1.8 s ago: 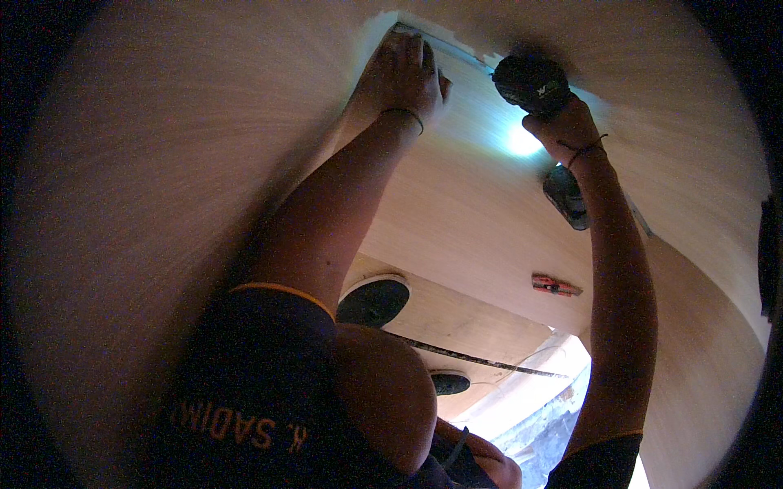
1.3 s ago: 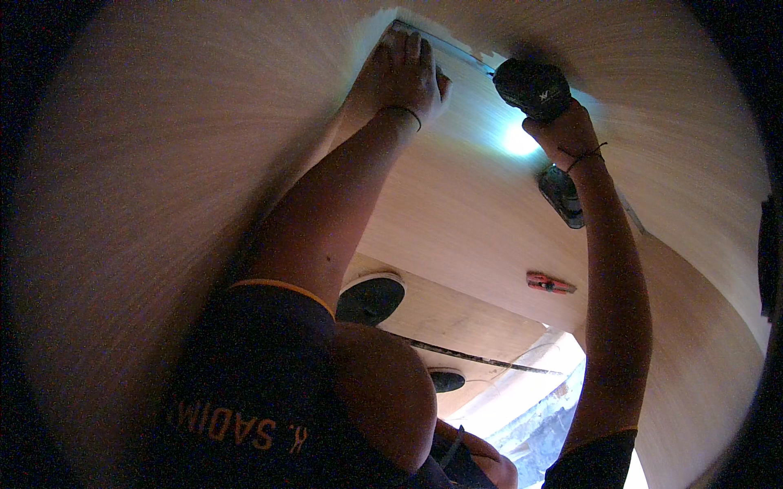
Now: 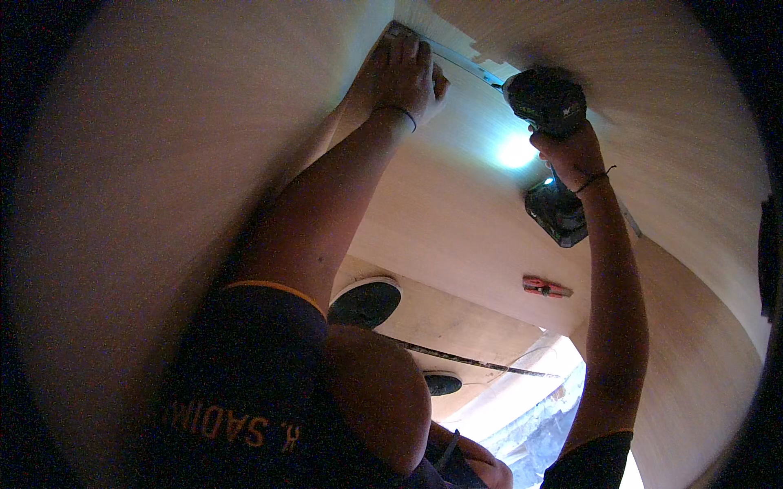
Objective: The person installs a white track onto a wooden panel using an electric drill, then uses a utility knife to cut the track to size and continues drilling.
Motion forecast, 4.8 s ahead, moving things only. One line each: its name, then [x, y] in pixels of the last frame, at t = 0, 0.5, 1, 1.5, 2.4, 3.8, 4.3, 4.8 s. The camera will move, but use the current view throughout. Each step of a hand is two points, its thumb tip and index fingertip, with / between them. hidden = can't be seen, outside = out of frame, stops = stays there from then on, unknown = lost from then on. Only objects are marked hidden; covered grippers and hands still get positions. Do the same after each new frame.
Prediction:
cordless electric drill: [548, 117] [553, 121] [557, 125] [545, 115] [556, 147] [500, 337] [489, 331] [491, 334]
left hand: [440, 77]/[423, 47] [438, 76]/[422, 43] [440, 77]/[423, 44] [441, 77]/[424, 48] [438, 73]/[429, 52] [402, 64]/[397, 40] [404, 63]/[402, 36] [414, 70]/[408, 39]
right hand: [535, 137]/[537, 133] [535, 142]/[538, 131] [532, 140]/[533, 139] [526, 133]/[533, 140] [536, 158]/[549, 139] [462, 315]/[477, 295] [482, 315]/[496, 292] [541, 277]/[553, 272]

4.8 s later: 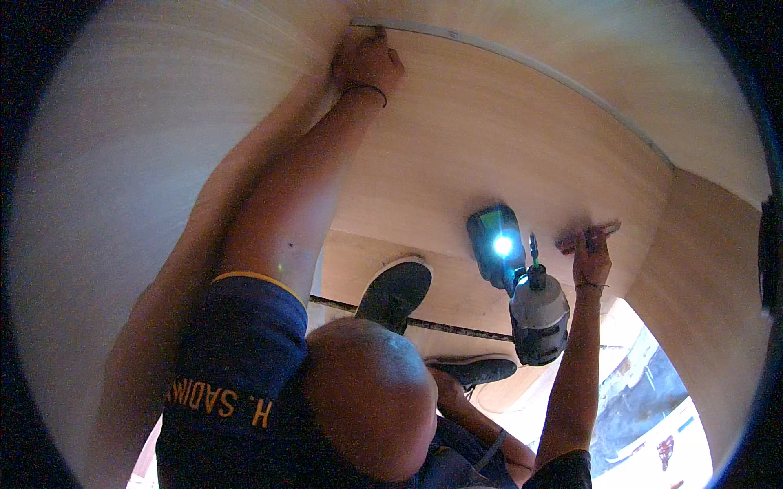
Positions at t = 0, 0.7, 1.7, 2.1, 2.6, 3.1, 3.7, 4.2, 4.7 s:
red utility knife: [587, 237] [452, 49] [431, 37] [436, 47] [428, 39] [432, 38] [435, 59] [437, 54] [437, 102]
left hand: [387, 53]/[372, 28] [387, 53]/[378, 34] [387, 58]/[373, 33] [392, 62]/[379, 36] [393, 60]/[376, 35] [391, 60]/[376, 34] [398, 62]/[383, 35] [400, 60]/[388, 31] [386, 53]/[385, 27]
right hand: [577, 232]/[589, 225] [475, 72]/[450, 46] [454, 54]/[438, 34] [447, 78]/[445, 48] [444, 63]/[437, 43] [445, 59]/[439, 42] [455, 82]/[443, 52] [456, 82]/[442, 48] [459, 115]/[449, 93]

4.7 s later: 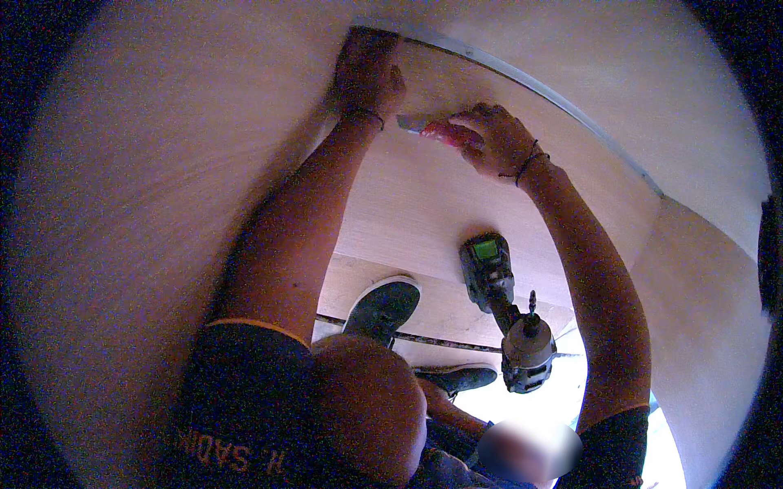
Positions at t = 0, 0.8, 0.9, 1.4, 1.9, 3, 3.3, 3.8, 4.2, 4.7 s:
long white track: [536, 86] [543, 91] [544, 91] [542, 91] [551, 97] stops
left hand: [394, 66]/[397, 39] [395, 75]/[392, 45] [394, 75]/[392, 46] [389, 66]/[380, 51] [406, 57]/[395, 42] [410, 61]/[393, 40] [405, 63]/[389, 38] [409, 61]/[403, 39] [411, 68]/[397, 42] [409, 49]/[394, 39]
right hand: [464, 141]/[455, 118] [489, 72]/[489, 53] [490, 72]/[488, 52] [491, 76]/[490, 54] [497, 76]/[494, 53] [493, 76]/[491, 54] [494, 73]/[494, 55] [490, 79]/[493, 56] [490, 82]/[491, 58] [488, 79]/[488, 60]

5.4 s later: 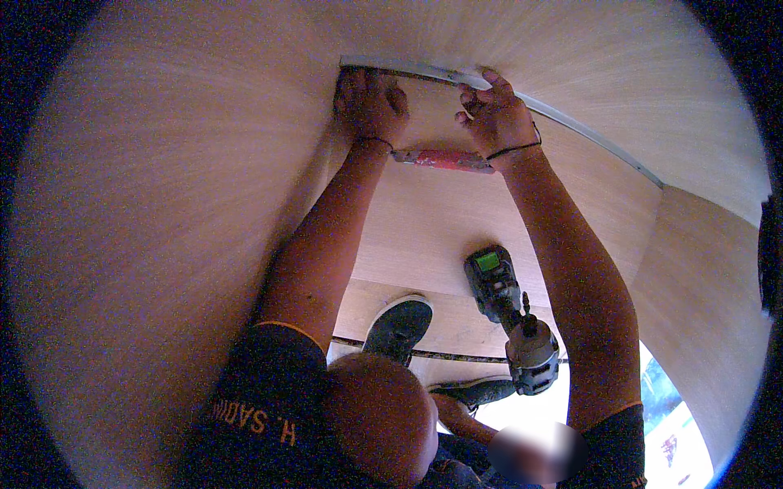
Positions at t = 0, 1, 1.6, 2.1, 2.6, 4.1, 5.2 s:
cordless electric drill: [515, 326] [515, 326] [515, 326] [520, 331] [516, 328] [548, 298] [555, 266]
left hand: [397, 91]/[380, 71] [393, 89]/[374, 66] [397, 95]/[386, 71] [428, 90]/[431, 71] [448, 86]/[441, 73] [501, 190]/[511, 186] [515, 167]/[525, 180]
right hand: [483, 80]/[472, 72] [504, 102]/[488, 88] [533, 340]/[535, 301] [490, 315]/[501, 297] [488, 309]/[499, 293] [508, 294]/[523, 278] [521, 272]/[535, 255]

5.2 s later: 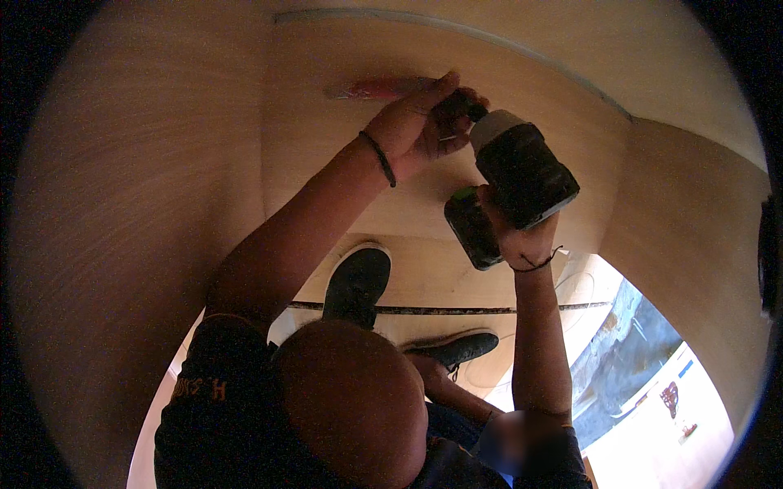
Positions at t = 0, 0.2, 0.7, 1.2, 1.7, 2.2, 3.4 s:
cordless electric drill: [514, 178] [520, 135] [456, 20] [449, 21] stops
left hand: [452, 80]/[466, 95] [377, 40]/[368, 46] [341, 36]/[329, 23] [348, 41]/[331, 20] [356, 43]/[336, 23] [360, 41]/[338, 20] [361, 42]/[344, 28]
right hand: [477, 197]/[491, 175] [485, 156]/[494, 128] [446, 43]/[452, 38] stops

